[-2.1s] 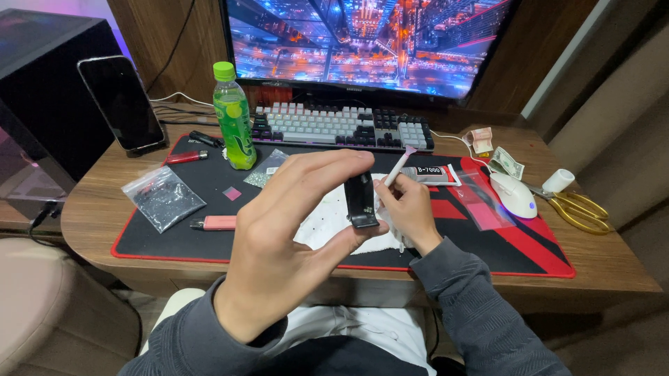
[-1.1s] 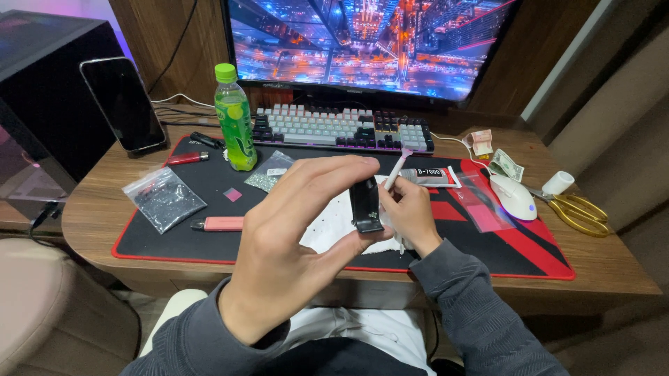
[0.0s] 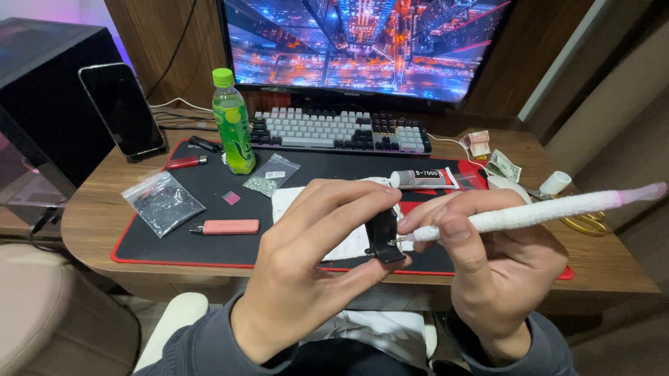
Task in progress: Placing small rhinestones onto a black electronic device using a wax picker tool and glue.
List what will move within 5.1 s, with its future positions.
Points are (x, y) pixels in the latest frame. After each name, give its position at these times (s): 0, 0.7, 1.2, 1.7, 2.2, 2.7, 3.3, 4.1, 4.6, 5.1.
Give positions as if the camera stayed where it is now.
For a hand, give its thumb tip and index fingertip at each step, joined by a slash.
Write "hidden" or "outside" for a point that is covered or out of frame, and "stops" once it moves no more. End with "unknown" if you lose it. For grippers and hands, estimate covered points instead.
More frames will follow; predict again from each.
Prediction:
white rhinestone picker pen with pink ends: (531, 214) (528, 225) (526, 227) (521, 227) (528, 223) stops
right hand: (450, 211)/(441, 223) (437, 220)/(436, 228) (434, 218)/(427, 237) (429, 216)/(421, 242) (441, 214)/(434, 222) (435, 217)/(429, 229) (436, 216)/(431, 228) stops

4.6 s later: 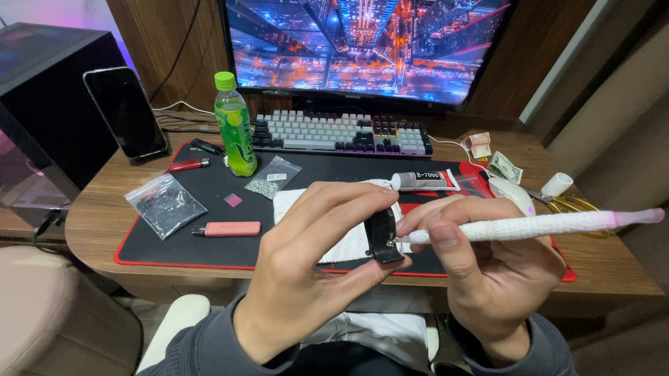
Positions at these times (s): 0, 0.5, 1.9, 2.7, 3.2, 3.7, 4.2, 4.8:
small black device: (382, 235) (382, 235) (389, 239) (390, 238) (360, 207) (350, 197) (357, 204) (359, 206)
white rhinestone picker pen with pink ends: (529, 227) (529, 225) (540, 236) (546, 223) (484, 150) (398, 178) (393, 182) (392, 181)
left hand: (391, 248)/(389, 198) (398, 250)/(389, 196) (410, 272)/(394, 204) (412, 275)/(396, 204) (381, 232)/(367, 171) (370, 217)/(354, 166) (375, 223)/(360, 172) (379, 227)/(364, 174)
right hand: (438, 218)/(435, 228) (441, 215)/(434, 225) (444, 227)/(439, 235) (471, 216)/(466, 219) (438, 148)/(433, 157) (379, 183)/(381, 187) (374, 190)/(376, 195) (377, 190)/(378, 199)

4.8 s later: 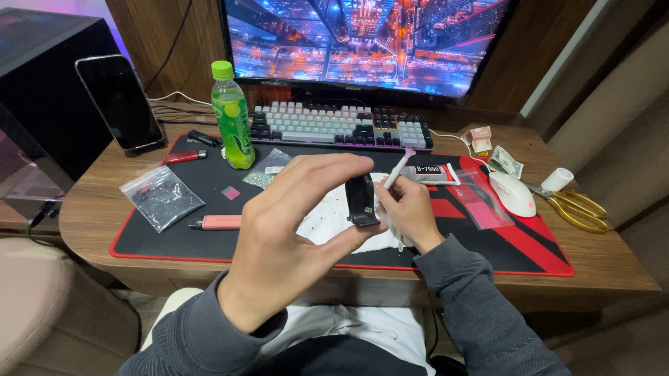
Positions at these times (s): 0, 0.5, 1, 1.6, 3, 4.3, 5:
small black device: (361, 201) (362, 203) (363, 203) (370, 207) (395, 242) stops
white rhinestone picker pen with pink ends: (392, 175) (392, 176) (392, 176) (473, 159) (551, 226) (552, 249) (553, 253)
left hand: (381, 222)/(366, 168) (381, 223)/(368, 170) (384, 222)/(368, 171) (389, 229)/(377, 176) (418, 278)/(401, 204) (406, 261)/(402, 209) (407, 260)/(403, 208)
right hand: (377, 185)/(378, 193) (377, 185)/(377, 193) (377, 186)/(377, 193) (438, 160)/(432, 167) (471, 220)/(462, 227) (461, 231)/(463, 245) (454, 230)/(460, 239)

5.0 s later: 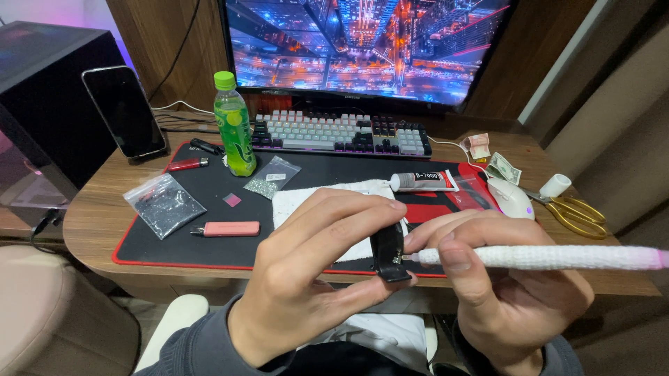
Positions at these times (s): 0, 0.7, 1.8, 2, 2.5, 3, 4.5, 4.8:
small black device: (389, 251) (389, 247) (353, 205) (354, 206) (358, 209) stops
white rhinestone picker pen with pink ends: (544, 257) (552, 205) (390, 180) (391, 180) (387, 181) (385, 182) (402, 172) (410, 166)
left hand: (402, 264)/(398, 213) (410, 280)/(393, 209) (376, 229)/(355, 168) (376, 231)/(355, 169) (378, 234)/(360, 172) stops
right hand: (448, 235)/(454, 244) (501, 188)/(480, 208) (372, 186)/(372, 193) (372, 186)/(372, 193) (372, 192)/(369, 192) (372, 191)/(368, 192) (379, 178)/(378, 183) (399, 158)/(394, 170)

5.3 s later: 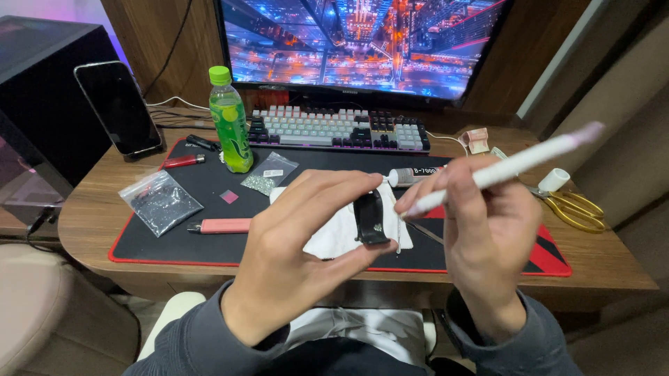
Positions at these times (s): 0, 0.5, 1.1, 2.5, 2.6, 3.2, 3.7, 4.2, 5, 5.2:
small black device: (370, 217) (376, 228) stops
white rhinestone picker pen with pink ends: (500, 171) (530, 228) (529, 255) (528, 250) (529, 250) (525, 249) (528, 238) (527, 240) (531, 234) (528, 240)
left hand: (393, 243)/(375, 180) (393, 246)/(380, 190) stops
right hand: (458, 171)/(441, 186) (441, 224)/(439, 222) (430, 241)/(426, 236) (427, 238)/(429, 227) (427, 238)/(429, 227) (426, 238)/(427, 229) (431, 227)/(429, 229) (429, 232)/(426, 229) (433, 225)/(426, 232) (429, 229)/(427, 228)

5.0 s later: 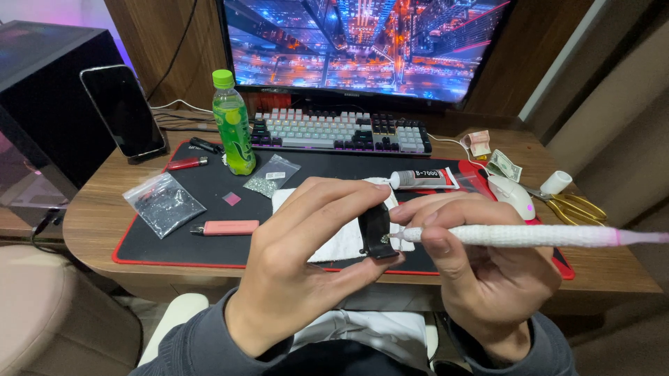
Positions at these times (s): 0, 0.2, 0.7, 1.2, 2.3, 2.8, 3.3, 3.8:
small black device: (376, 231) (377, 230) (377, 229) (376, 227) (387, 257) (384, 275) (344, 341) (340, 343)
white rhinestone picker pen with pink ends: (531, 236) (528, 242) (529, 243) (546, 220) (514, 184) (534, 183) (518, 188) (492, 192)
left hand: (392, 245)/(382, 193) (388, 245)/(380, 191) (390, 245)/(382, 191) (397, 255)/(383, 190) (413, 302)/(398, 219) (391, 311)/(409, 241) outside/(381, 333) outside/(384, 339)
right hand: (434, 227)/(427, 234) (430, 231)/(428, 230) (430, 232)/(427, 232) (472, 217)/(464, 213) (491, 190)/(459, 213) (514, 191)/(483, 214) (511, 195)/(477, 226) (481, 203)/(458, 232)

